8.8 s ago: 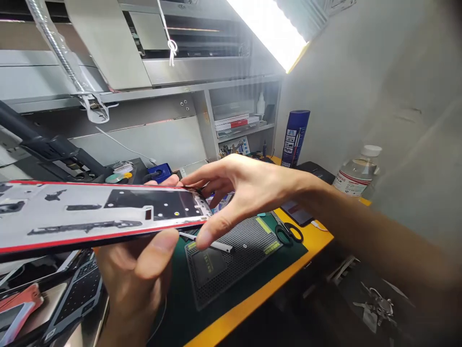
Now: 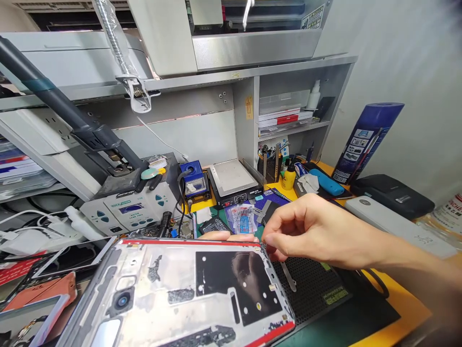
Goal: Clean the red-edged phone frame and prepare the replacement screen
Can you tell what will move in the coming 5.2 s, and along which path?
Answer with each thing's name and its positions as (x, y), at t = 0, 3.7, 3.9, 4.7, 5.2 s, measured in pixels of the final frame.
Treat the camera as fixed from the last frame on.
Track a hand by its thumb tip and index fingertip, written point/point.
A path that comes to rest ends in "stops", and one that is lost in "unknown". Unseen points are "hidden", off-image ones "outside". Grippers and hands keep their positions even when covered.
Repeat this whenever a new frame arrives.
right hand: (266, 241)/(270, 256) (252, 338)/(254, 299) outside unknown

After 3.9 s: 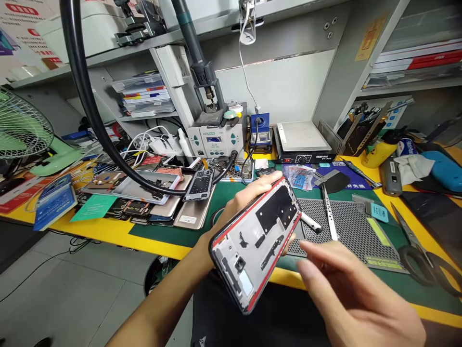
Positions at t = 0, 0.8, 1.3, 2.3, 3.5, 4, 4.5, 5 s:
red-edged phone frame: hidden (257, 245) (269, 232) (270, 204) hidden hidden (280, 213) (290, 207)
perforated metal tweezers: (329, 212) (329, 212) (329, 212) (345, 196) (420, 236) (421, 224) (351, 197) (337, 193)
right hand: (300, 260)/(299, 248) (293, 321)/(269, 260) (259, 298)/(259, 232) (340, 198)/(340, 191) (356, 232)/(365, 246) (356, 224)/(369, 242) (358, 222)/(355, 225) (344, 233)/(341, 242)

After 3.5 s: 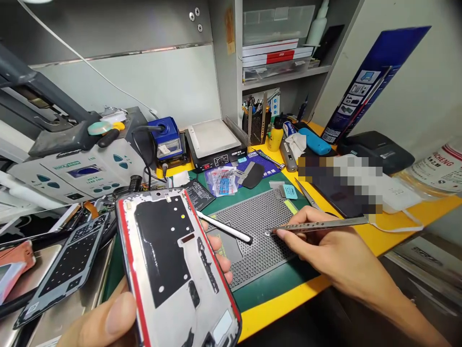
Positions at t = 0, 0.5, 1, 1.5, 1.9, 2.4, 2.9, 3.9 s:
red-edged phone frame: hidden hidden (191, 264) (206, 243) (189, 255) (184, 279) (185, 285) outside
perforated metal tweezers: (319, 226) (318, 219) (260, 203) (249, 200) stops
tiny silver metal part: (266, 233) (266, 233) (266, 233) (265, 228) (264, 223) (254, 228) (249, 226) (231, 242)
right hand: (279, 228)/(289, 237) (277, 220)/(291, 233) (278, 214)/(278, 216) (272, 230)/(273, 241) (260, 230)/(271, 237) (246, 240)/(256, 249) (245, 237)/(255, 248) (218, 283)/(230, 277)

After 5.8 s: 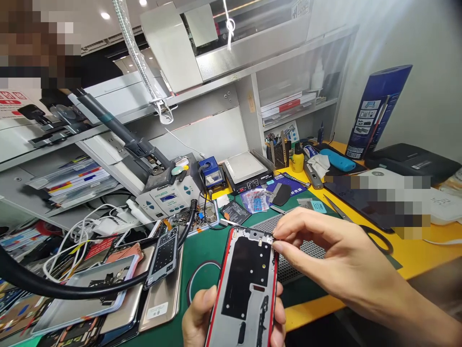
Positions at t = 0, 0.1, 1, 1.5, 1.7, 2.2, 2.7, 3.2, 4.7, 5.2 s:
red-edged phone frame: hidden hidden (246, 299) (158, 307) (168, 315) (182, 313) (207, 281) (228, 295) (240, 285) (238, 285)
tiny silver metal part: (274, 238) (276, 238) (276, 244) (287, 225) hidden hidden hidden hidden (267, 232) (264, 228)
right hand: (275, 242)/(279, 247) (276, 241)/(280, 247) (285, 244)/(286, 255) (295, 223)/(295, 219) (282, 230)/(285, 225) (268, 225)/(272, 226) (267, 221)/(271, 225) (271, 225)/(271, 226) (278, 239)/(285, 232) (273, 236)/(280, 229)

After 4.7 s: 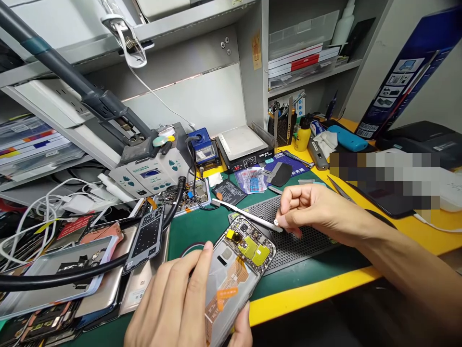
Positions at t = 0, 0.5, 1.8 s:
red-edged phone frame: (235, 275) (232, 275) (208, 239)
perforated metal tweezers: (277, 191) (277, 191) (329, 168)
tiny silver metal part: (276, 222) (270, 215) (273, 221)
left hand: (229, 301)/(211, 245) (222, 293)/(208, 247) (176, 224)/(232, 207)
right hand: (280, 225)/(289, 218) (274, 220)/(282, 213) (315, 187)/(323, 194)

